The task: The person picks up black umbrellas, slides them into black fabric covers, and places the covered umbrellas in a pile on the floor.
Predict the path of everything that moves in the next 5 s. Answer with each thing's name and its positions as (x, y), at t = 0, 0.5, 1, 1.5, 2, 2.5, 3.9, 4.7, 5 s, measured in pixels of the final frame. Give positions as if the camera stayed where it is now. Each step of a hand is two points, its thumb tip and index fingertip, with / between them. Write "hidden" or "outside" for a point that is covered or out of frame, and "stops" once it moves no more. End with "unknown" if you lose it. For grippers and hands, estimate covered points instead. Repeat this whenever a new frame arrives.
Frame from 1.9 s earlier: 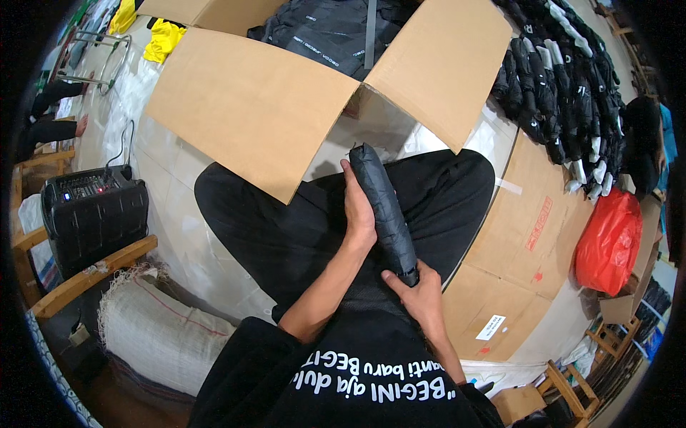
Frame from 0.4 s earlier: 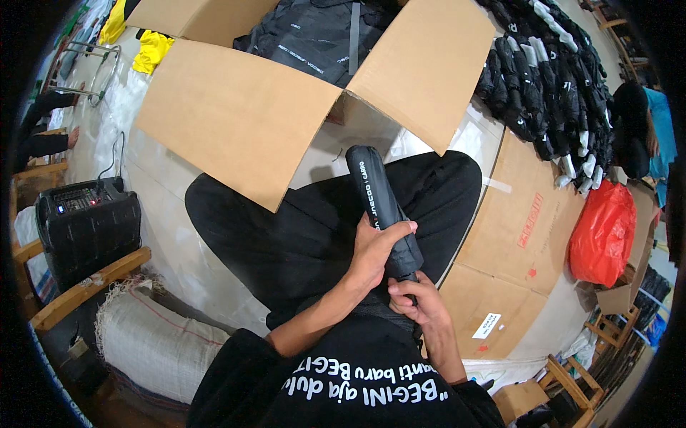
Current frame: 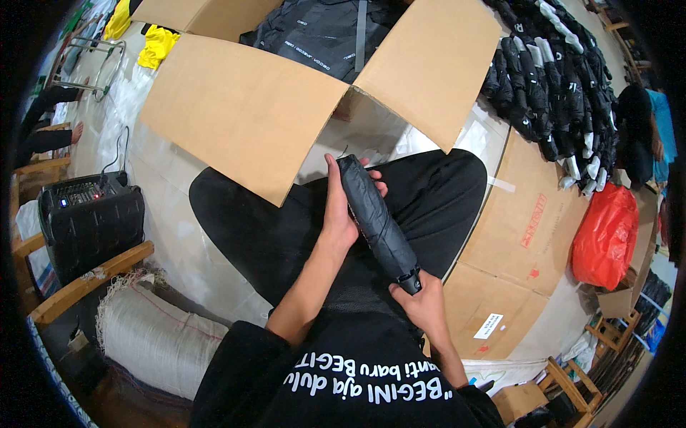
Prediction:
black umbrella in printed cover: (378, 223) (391, 198) (416, 216) (554, 229) (589, 228) hidden hidden hidden hidden
black umbrella with white-wrapped handle: hidden hidden hidden hidden hidden hidden (523, 97) (510, 203) (504, 237)
black fabric umbrella cover: hidden hidden hidden hidden hidden hidden (376, 234) (369, 188) (362, 183)
large open cardboard box: (313, 70) (313, 70) (313, 70) (313, 70) (313, 70) (293, 32) (317, 54) stops
left hand: (332, 156)/(364, 165) (422, 213)/(410, 208) (438, 264)/(417, 237) (425, 259)/(424, 246) (298, 190)/(286, 125) (303, 68)/(301, 68) (381, 265)/(362, 214) (373, 209)/(373, 188) (375, 207)/(376, 196)
right hand: (392, 287)/(405, 291) (399, 280)/(401, 278) (407, 285)/(410, 288) (503, 238)/(511, 241) (493, 177)/(508, 164) (337, 47)/(342, 33) (518, 91)/(531, 103) (503, 193)/(522, 182) (542, 209)/(531, 198)

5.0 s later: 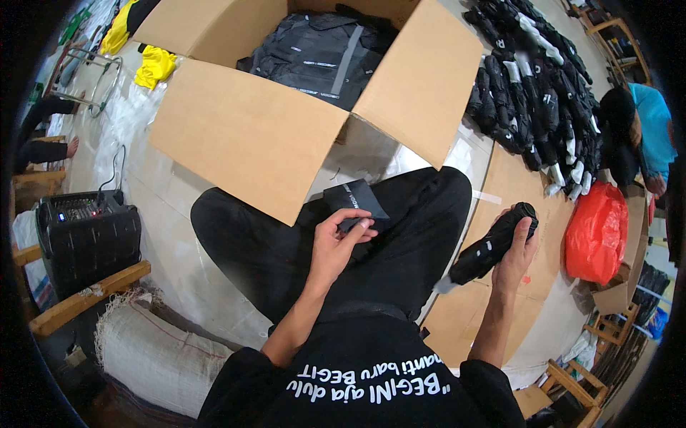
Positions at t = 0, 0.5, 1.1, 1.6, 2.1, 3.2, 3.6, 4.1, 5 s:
black umbrella with white-wrapped handle: (491, 247) (408, 275) (386, 295) (403, 296) (404, 294) (396, 284) (393, 286) (392, 270) (382, 233)
black fabric umbrella cover: (355, 204) (327, 214) (362, 212) (356, 216) (365, 218) (358, 225) (355, 229) (364, 224) (379, 227)
left hand: (368, 227)/(368, 216) (330, 235)/(327, 228) (370, 243)/(373, 231) (379, 244)/(381, 236) (385, 251)/(383, 245) (370, 246)/(378, 226) (379, 257)/(391, 231) (356, 244)/(390, 211) (394, 226)/(394, 212)
right hand: (525, 218)/(514, 208) (400, 287)/(432, 251) (397, 316)/(391, 275) (409, 320)/(406, 277) (400, 308)/(409, 268) (394, 310)/(402, 280) (388, 303)/(390, 278) (423, 269)/(375, 287) (398, 299)/(403, 293)

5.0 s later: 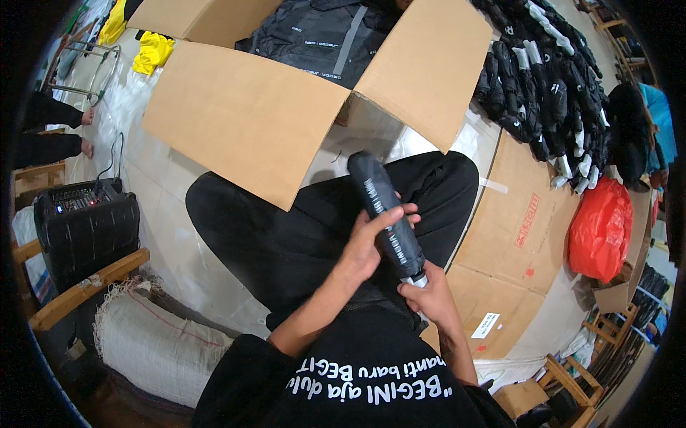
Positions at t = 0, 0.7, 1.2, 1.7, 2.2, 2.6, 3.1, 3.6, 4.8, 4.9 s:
black umbrella with white-wrapped handle: (387, 217) (384, 211) (476, 216) (567, 208) stops
black fabric umbrella cover: (384, 211) (381, 206) (476, 213) (571, 207) stops
black fabric umbrella cover: hidden hidden hidden hidden (318, 58) (285, 37) (356, 36) (387, 26) (417, 207) (412, 205)
left hand: (399, 210)/(400, 196) (413, 227)/(403, 212) (453, 302)/(452, 266) (350, 207)/(344, 181) (347, 195)/(339, 180) (350, 195)/(342, 181) (346, 190)/(343, 168) (344, 190)/(339, 176) (417, 209)/(414, 191) (412, 225)/(406, 193)
right hand: (401, 286)/(407, 280) (404, 272)/(394, 271) (450, 271)/(475, 250) (505, 193)/(516, 184) (329, 53)/(326, 44) (323, 41)/(323, 39) (362, 56)/(368, 36) (395, 46)/(404, 32) (500, 109)/(508, 115) (504, 95)/(514, 102)

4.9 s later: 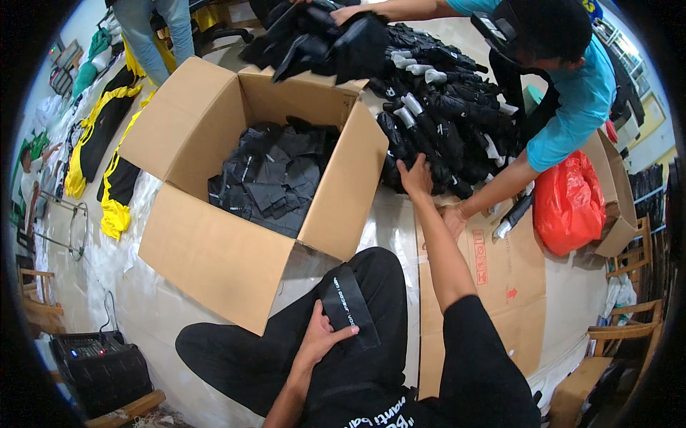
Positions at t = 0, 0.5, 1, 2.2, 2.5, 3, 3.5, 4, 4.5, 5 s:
black umbrella with black handle: (408, 163) (416, 258) (439, 285) (341, 342) (350, 337) (381, 339) (447, 333) (434, 358) (392, 362) (383, 356)
black fabric umbrella cover: (348, 308) (315, 310) (317, 317) (315, 318) (318, 291) (351, 290) (333, 301) (344, 296) (366, 325) (363, 324)
left hand: (354, 324)/(341, 300) (332, 328)/(327, 312) (336, 326)/(325, 317) (330, 333)/(326, 324) (341, 335)/(338, 319) (358, 329)/(353, 313) (354, 310)/(353, 300) (366, 323)/(362, 315) (372, 333)/(368, 320) (357, 334)/(357, 318)
right hand: (401, 163)/(415, 161) (425, 277)/(418, 275) (417, 315)/(421, 300) (356, 372)/(353, 337) (361, 367)/(359, 329) (385, 361)/(395, 324) (452, 361)/(450, 322) (435, 381)/(430, 347) (399, 387)/(403, 352) (385, 376)/(381, 331)

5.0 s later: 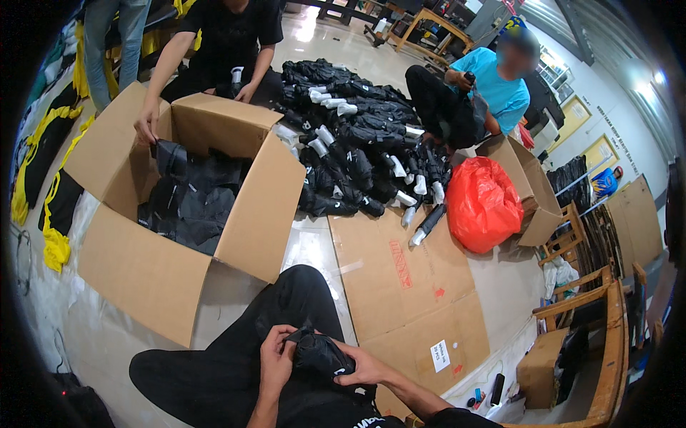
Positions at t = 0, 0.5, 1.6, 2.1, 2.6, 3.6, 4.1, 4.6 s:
black umbrella with black handle: (325, 355) (333, 352) (434, 310) (451, 301) (451, 301) (451, 301) (439, 303) (480, 314)
black fabric umbrella cover: (300, 334) (300, 338) (394, 279) (433, 275) (456, 288) (481, 282) (433, 288) (453, 286)
left hand: (297, 344)/(294, 329) (287, 344)/(295, 331) (372, 262)/(370, 253) (424, 280)/(422, 274) (451, 288)/(452, 281) (470, 280)/(473, 269) (424, 315)/(433, 306) (428, 294)/(435, 288)
right hand: (334, 378)/(318, 338) (341, 373)/(336, 344) (420, 331)/(435, 317) (437, 326)/(448, 320) (433, 326)/(444, 320) (438, 322)/(453, 314) (435, 292)/(454, 291) (484, 292)/(471, 298)

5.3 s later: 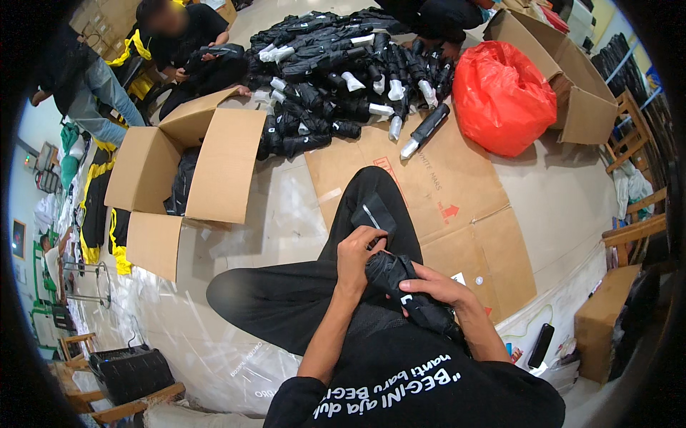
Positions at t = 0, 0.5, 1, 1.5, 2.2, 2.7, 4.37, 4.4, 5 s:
black umbrella with black handle: (409, 293) (433, 287) (433, 282) (435, 289) (427, 281) (397, 296) (336, 244) (337, 243) (301, 236)
black fabric umbrella cover: (373, 217) (373, 217) (375, 220) (368, 231) (371, 223) (359, 237) (302, 215) (302, 216) (290, 229)
left hand: (384, 241)/(383, 232) (394, 249)/(391, 237) (398, 247)/(396, 242) (403, 258)/(402, 253) (389, 247)/(380, 241) (358, 238)/(377, 236) (350, 230)/(341, 219) (348, 229)/(338, 218) (287, 209)/(283, 206)
right hand: (400, 284)/(388, 271) (418, 272)/(423, 249) (418, 272)/(415, 250) (417, 279)/(415, 253) (411, 270)/(407, 245) (387, 266)/(383, 268) (365, 287)/(371, 273) (366, 286)/(371, 268) (344, 279)/(363, 269)

